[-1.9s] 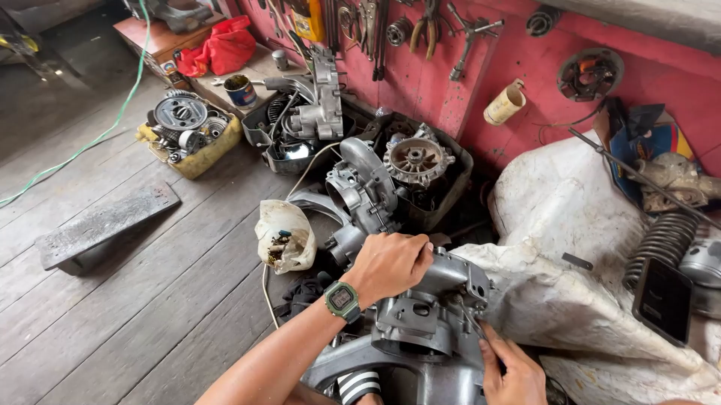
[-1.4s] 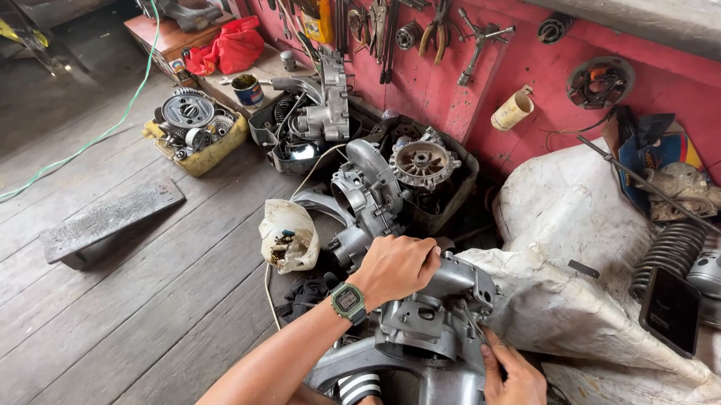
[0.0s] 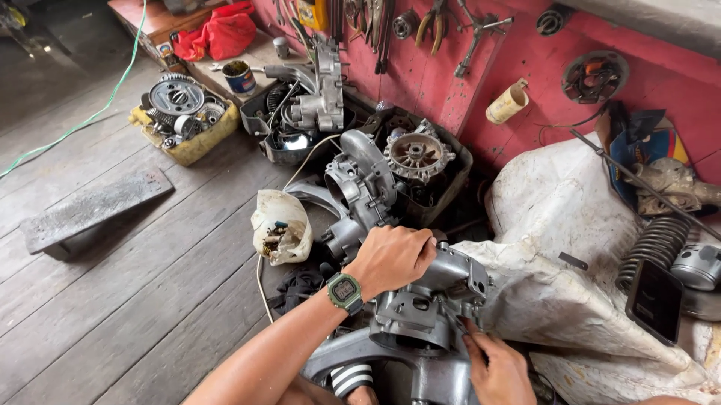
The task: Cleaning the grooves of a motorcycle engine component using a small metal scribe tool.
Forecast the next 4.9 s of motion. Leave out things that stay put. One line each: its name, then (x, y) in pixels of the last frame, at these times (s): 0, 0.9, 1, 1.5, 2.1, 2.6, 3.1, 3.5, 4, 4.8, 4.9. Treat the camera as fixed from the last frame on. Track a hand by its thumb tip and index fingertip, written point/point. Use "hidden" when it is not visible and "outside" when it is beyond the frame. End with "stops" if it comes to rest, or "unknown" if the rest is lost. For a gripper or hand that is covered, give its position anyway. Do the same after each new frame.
small blue-handled scribe tool: (457, 321) (471, 311) (456, 316) (458, 317) (473, 312) (472, 312) (476, 313) (456, 321) (468, 319) (472, 315) (466, 322)
right hand: (466, 340)/(463, 319) (474, 337)/(478, 312) (467, 337)/(463, 319) (467, 337)/(465, 318) (479, 335)/(481, 313) (478, 335)/(481, 313) (483, 335)/(485, 311) (465, 342)/(463, 321) (473, 340)/(470, 318) (478, 337)/(482, 318) (469, 342)/(467, 321)

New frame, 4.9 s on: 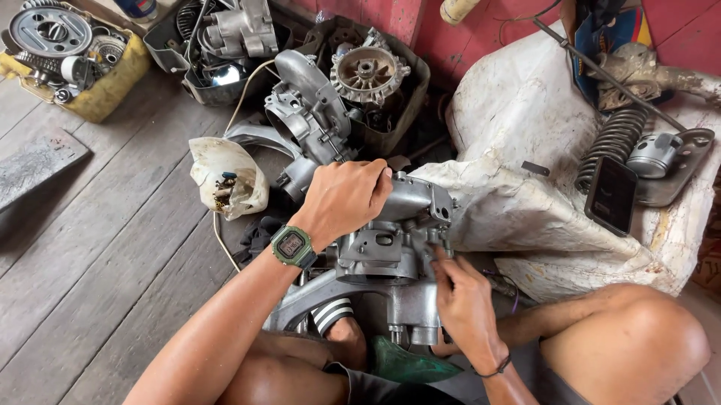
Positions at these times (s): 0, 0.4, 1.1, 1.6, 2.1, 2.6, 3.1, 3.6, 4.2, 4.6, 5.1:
right hand: (437, 266)/(434, 246) (441, 267)/(444, 239) (442, 262)/(442, 240) (439, 265)/(442, 237) (440, 271)/(435, 251) (431, 269)/(426, 262) (432, 270)/(430, 282) (429, 269)/(427, 257) (445, 263)/(447, 244) (429, 268)/(424, 254) (434, 267)/(431, 251)

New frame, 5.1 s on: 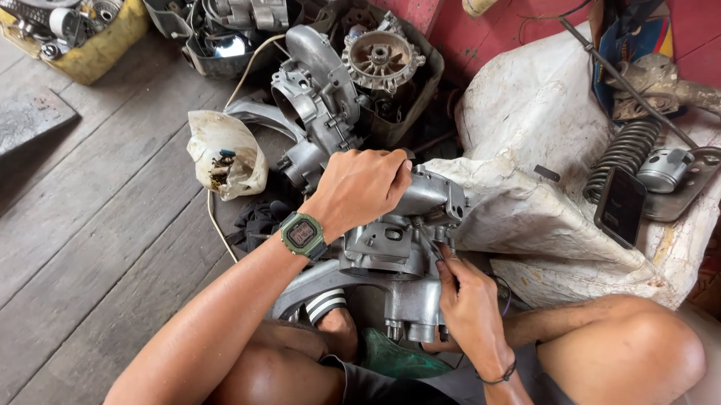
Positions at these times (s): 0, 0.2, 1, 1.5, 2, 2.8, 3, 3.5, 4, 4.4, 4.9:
small blue-handled scribe tool: (435, 247) (429, 246) (443, 239) (445, 237) (443, 248) (451, 241) (448, 240) (451, 240) (448, 240) (578, 182) (529, 145)
right hand: (441, 266)/(438, 249) (441, 274)/(436, 265) (448, 275)/(449, 236) (453, 274)/(450, 237) (460, 274)/(449, 248) (471, 259)/(454, 243) (469, 260)/(454, 244) (469, 256)/(455, 244) (466, 260)/(456, 238) (579, 193)/(574, 178) (545, 156)/(536, 151)

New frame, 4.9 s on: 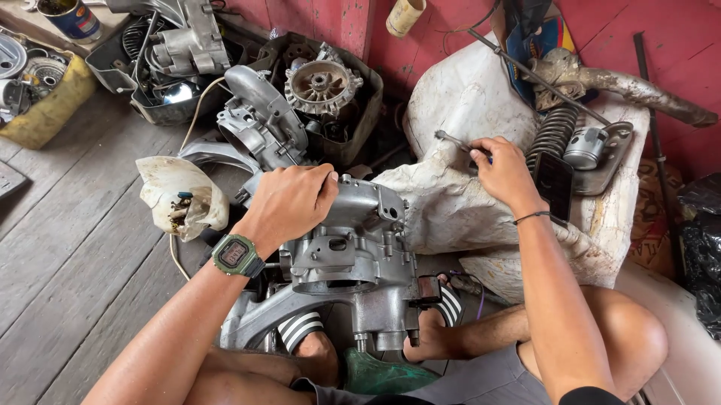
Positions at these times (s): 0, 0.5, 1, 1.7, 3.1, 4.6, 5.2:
silver engine crankcase: (342, 255) (342, 255) (341, 256) (333, 255) stops
small dark abrasive strip: (479, 165) (479, 165) (482, 163) (418, 262) (369, 242) (372, 236) (373, 237)
right hand: (475, 151)/(468, 148) (488, 168)/(484, 161) (487, 171)/(482, 158) (404, 255)/(416, 251) (365, 239)/(377, 267) (377, 238)/(382, 271) (380, 237)/(380, 273)

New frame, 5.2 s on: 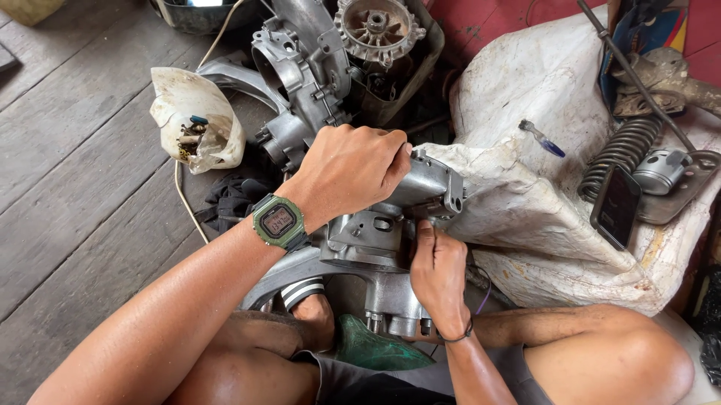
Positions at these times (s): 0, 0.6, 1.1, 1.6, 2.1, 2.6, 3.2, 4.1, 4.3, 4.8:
small dark abrasive strip: (425, 222) (432, 222) (440, 223) (430, 222) (431, 221) (437, 220) (422, 221) (423, 222) (431, 218) (432, 219)
right hand: (430, 223)/(420, 261) (441, 224)/(432, 263) (447, 227)/(439, 263) (434, 222)/(436, 253) (437, 221)/(439, 253) (438, 222)/(452, 251) (422, 224)/(432, 250) (422, 223)/(436, 251) (430, 221)/(439, 249) (433, 223)/(439, 253)

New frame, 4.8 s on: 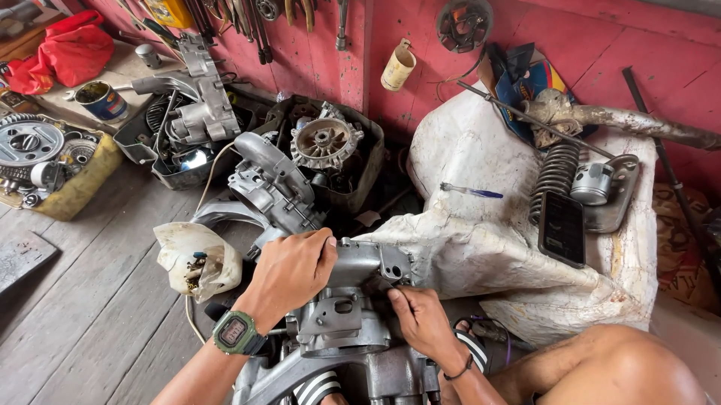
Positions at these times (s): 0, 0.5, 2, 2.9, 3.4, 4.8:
right hand: (392, 293)/(410, 319) (393, 293)/(412, 318) (392, 293)/(412, 317) (391, 298)/(403, 326) (391, 297)/(406, 327) (385, 299)/(396, 325)

